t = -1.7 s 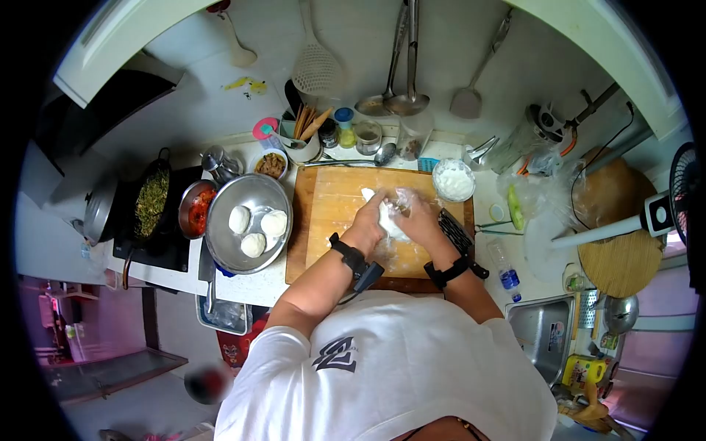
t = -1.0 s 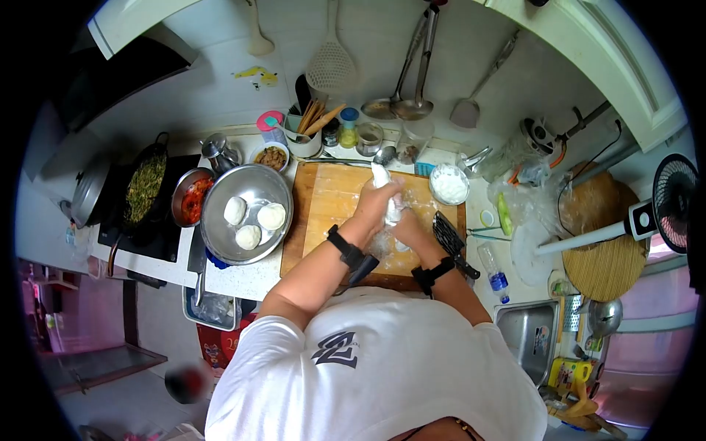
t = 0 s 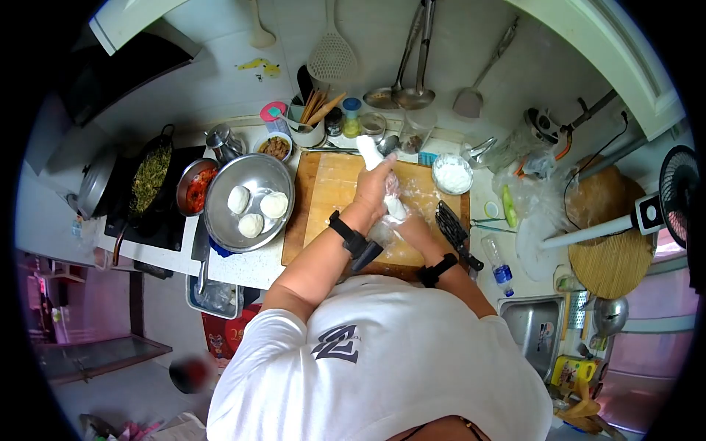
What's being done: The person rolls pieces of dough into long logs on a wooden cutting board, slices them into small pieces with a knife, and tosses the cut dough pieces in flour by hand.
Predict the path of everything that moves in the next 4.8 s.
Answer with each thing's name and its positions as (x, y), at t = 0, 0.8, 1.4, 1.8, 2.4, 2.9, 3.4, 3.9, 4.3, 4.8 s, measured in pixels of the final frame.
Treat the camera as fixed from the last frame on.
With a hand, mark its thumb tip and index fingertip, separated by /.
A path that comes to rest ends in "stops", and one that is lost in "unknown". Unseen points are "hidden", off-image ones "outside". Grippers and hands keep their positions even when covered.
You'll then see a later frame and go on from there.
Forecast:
white dough log: (383, 180) (396, 195) (400, 189) (412, 188) (405, 194) (407, 190) (389, 182) (397, 180) (388, 185) (375, 183)
left hand: (395, 156)/(386, 173) (385, 164)/(394, 175) (391, 155)/(412, 162) (407, 158)/(412, 162) (422, 154)/(414, 168) (428, 184)/(425, 183) (410, 147)/(399, 170) (422, 171)/(417, 174) (409, 152)/(400, 169) (377, 132)/(369, 157)
right hand: (384, 220)/(390, 209) (394, 197)/(395, 185) (398, 172)/(404, 151) (408, 162)/(416, 144) (388, 212)/(392, 204) (388, 208)/(386, 193) (378, 207)/(378, 196) (383, 218)/(380, 208) (380, 221)/(384, 209) (388, 226)/(394, 218)

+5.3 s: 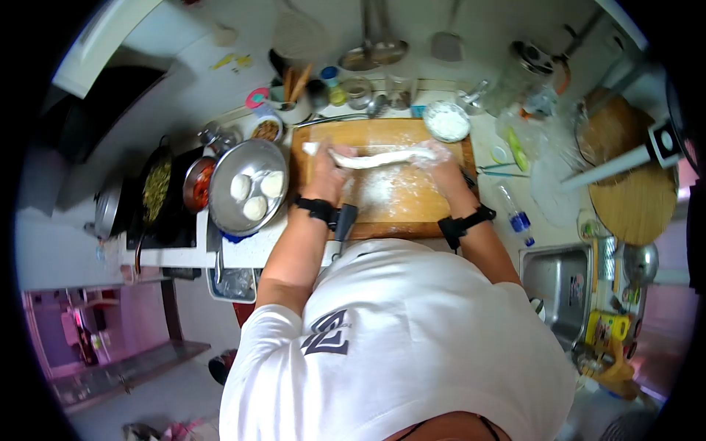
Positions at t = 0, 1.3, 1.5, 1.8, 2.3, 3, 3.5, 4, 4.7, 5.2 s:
white dough log: (370, 161) (381, 147) (383, 157) (383, 151) (371, 140) (365, 134) (358, 130) (352, 130) (343, 133) (349, 152)
left hand: (326, 134)/(334, 145) (362, 95)/(387, 98) (376, 94)/(385, 96) (379, 88)/(377, 108) (383, 87)/(377, 109) (371, 85)/(364, 115) (362, 71)/(353, 107) (344, 68)/(341, 101) (300, 65)/(306, 95) (299, 98)/(303, 117)
right hand: (409, 160)/(413, 151) (366, 102)/(381, 77) (379, 104)/(380, 87) (379, 118)/(367, 132) (353, 149)/(360, 145) (352, 151)/(356, 144) (353, 156)/(352, 142) (366, 167)/(373, 164) (388, 176)/(390, 166) (400, 179)/(407, 164)

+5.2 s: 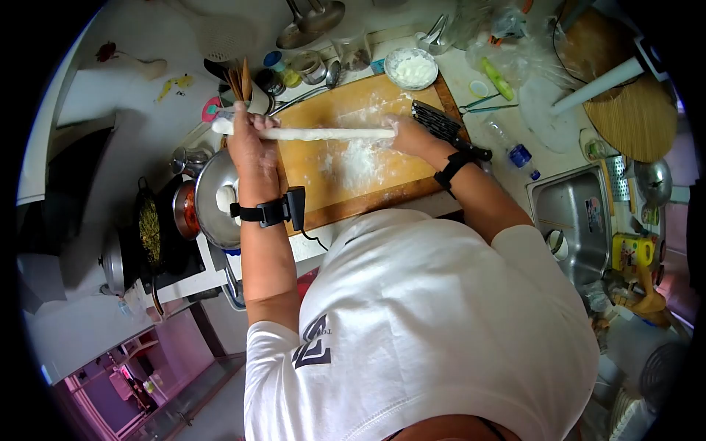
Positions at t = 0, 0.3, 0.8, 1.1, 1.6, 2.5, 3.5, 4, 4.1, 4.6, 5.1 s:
white dough log: (311, 135) (340, 151) (348, 144) (339, 146) (334, 151) (334, 151) (363, 156) (356, 152) (359, 164) (349, 150) (357, 176)
left hand: (236, 101)/(248, 119) (288, 136)/(295, 142) (295, 164)/(295, 162) (292, 177)/(293, 174) (288, 235)/(294, 229) (279, 263)/(283, 257) (372, 174)/(353, 143) (348, 158)/(326, 134) (352, 177)/(331, 150) (327, 137)/(306, 118) (343, 194)/(324, 169)
right hand: (377, 143)/(380, 125) (390, 147)/(398, 136) (357, 156)/(359, 154) (353, 154)/(354, 152) (263, 222)/(265, 217) (231, 275)/(237, 267) (366, 160)/(366, 134) (374, 147)/(374, 118) (382, 168)/(381, 137) (359, 130)/(356, 104) (361, 179)/(357, 152)

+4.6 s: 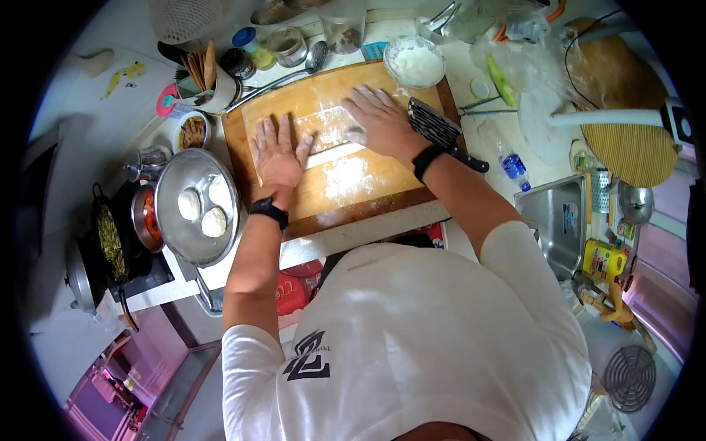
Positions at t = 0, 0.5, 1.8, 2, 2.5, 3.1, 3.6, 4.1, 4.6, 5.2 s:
white dough log: (333, 153) (343, 184) (357, 171) (346, 147) (353, 156) (350, 166) (350, 166) (345, 167) (337, 164) (336, 170)
black-handled cleaver: (440, 130) (440, 130) (440, 130) (440, 130) (440, 130) (449, 131) (428, 161) (412, 152) (412, 155) (405, 147)
left hand: (309, 139)/(283, 114) (328, 206)/(306, 178) (346, 194)/(338, 161) (325, 143)/(306, 116) (324, 164)/(304, 136) (388, 165)/(390, 141) (409, 150)/(407, 143) (400, 154)/(401, 143) (391, 143)/(388, 136) (385, 158)/(386, 148)
right hand: (349, 134)/(347, 100) (351, 192)/(346, 160) (379, 177)/(381, 142) (368, 135)/(373, 102) (383, 146)/(388, 114) (455, 165)/(465, 148) (441, 195)/(449, 177) (425, 184)/(432, 173) (428, 191)/(434, 180) (421, 187)/(429, 173)

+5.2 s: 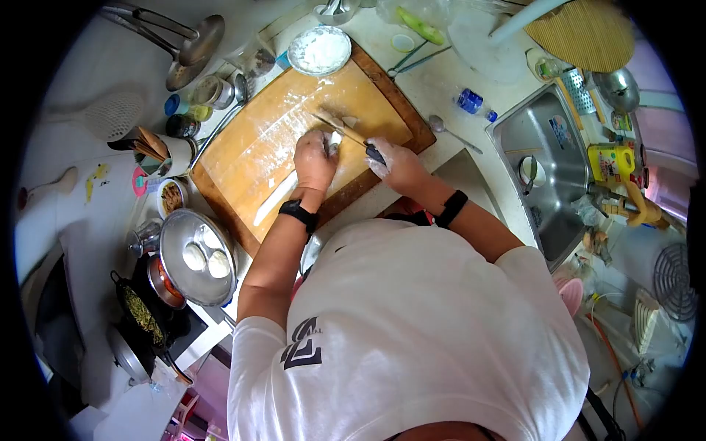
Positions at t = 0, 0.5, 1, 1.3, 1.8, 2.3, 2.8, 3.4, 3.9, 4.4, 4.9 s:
white dough log: (293, 179) (291, 183) (284, 184) (283, 186) (284, 193) (275, 193) (275, 201) (267, 206) (264, 208) (265, 216) (259, 217)
black-handled cleaver: (344, 131) (335, 135) (336, 146) (324, 135) (334, 157) (320, 157) (310, 150) (303, 157) (296, 160) (296, 172) (292, 182)
left hand: (331, 149)/(326, 140) (332, 147)/(324, 141) (319, 146)/(312, 141) (318, 154)/(310, 147) (324, 162)/(316, 154) (305, 158)/(298, 152) (306, 176)/(298, 167) (298, 170)/(290, 165) (297, 180)/(286, 173) (297, 187)/(290, 181) (284, 185)/(277, 183)
right hand: (369, 161)/(373, 144) (359, 164)/(363, 152) (359, 173)/(360, 156) (348, 163)/(352, 153) (354, 182)/(358, 171) (344, 183)/(347, 168) (339, 180)/(342, 164) (327, 185)/(331, 172) (322, 184)/(322, 171) (323, 198)/(323, 184) (314, 206)/(314, 190)

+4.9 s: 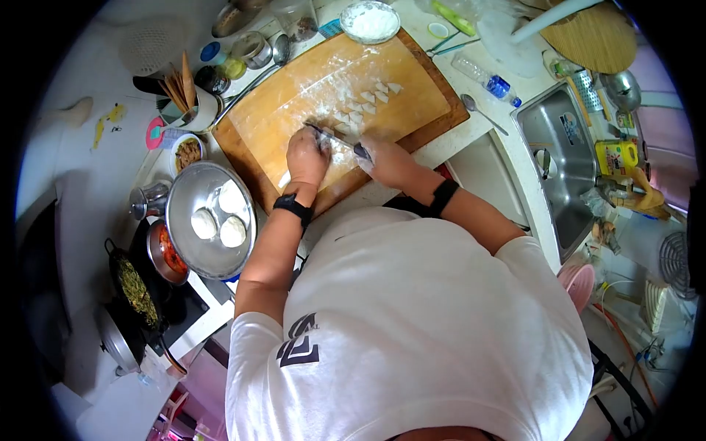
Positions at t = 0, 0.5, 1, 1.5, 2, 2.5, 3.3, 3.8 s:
white dough log: (292, 172) (320, 156) (310, 155) (309, 161) (303, 167) (298, 173) (293, 183) (293, 190)
black-handled cleaver: (334, 137) (329, 143) (312, 143) (305, 147) (301, 150) (293, 159) (293, 171) (295, 182)
left hand: (324, 140)/(316, 137) (326, 154)/(317, 148) (311, 157)/(303, 152) (311, 170)/(301, 163) (305, 172)/(296, 164) (299, 174)/(291, 171) (294, 188)/(287, 182) (298, 195)/(286, 189)
right hand: (358, 160)/(358, 145) (357, 166)/(358, 151) (345, 165)/(346, 152) (337, 169)/(338, 156) (328, 170)/(331, 160) (325, 176)/(327, 167) (326, 188)/(329, 176) (324, 192)/(328, 181)

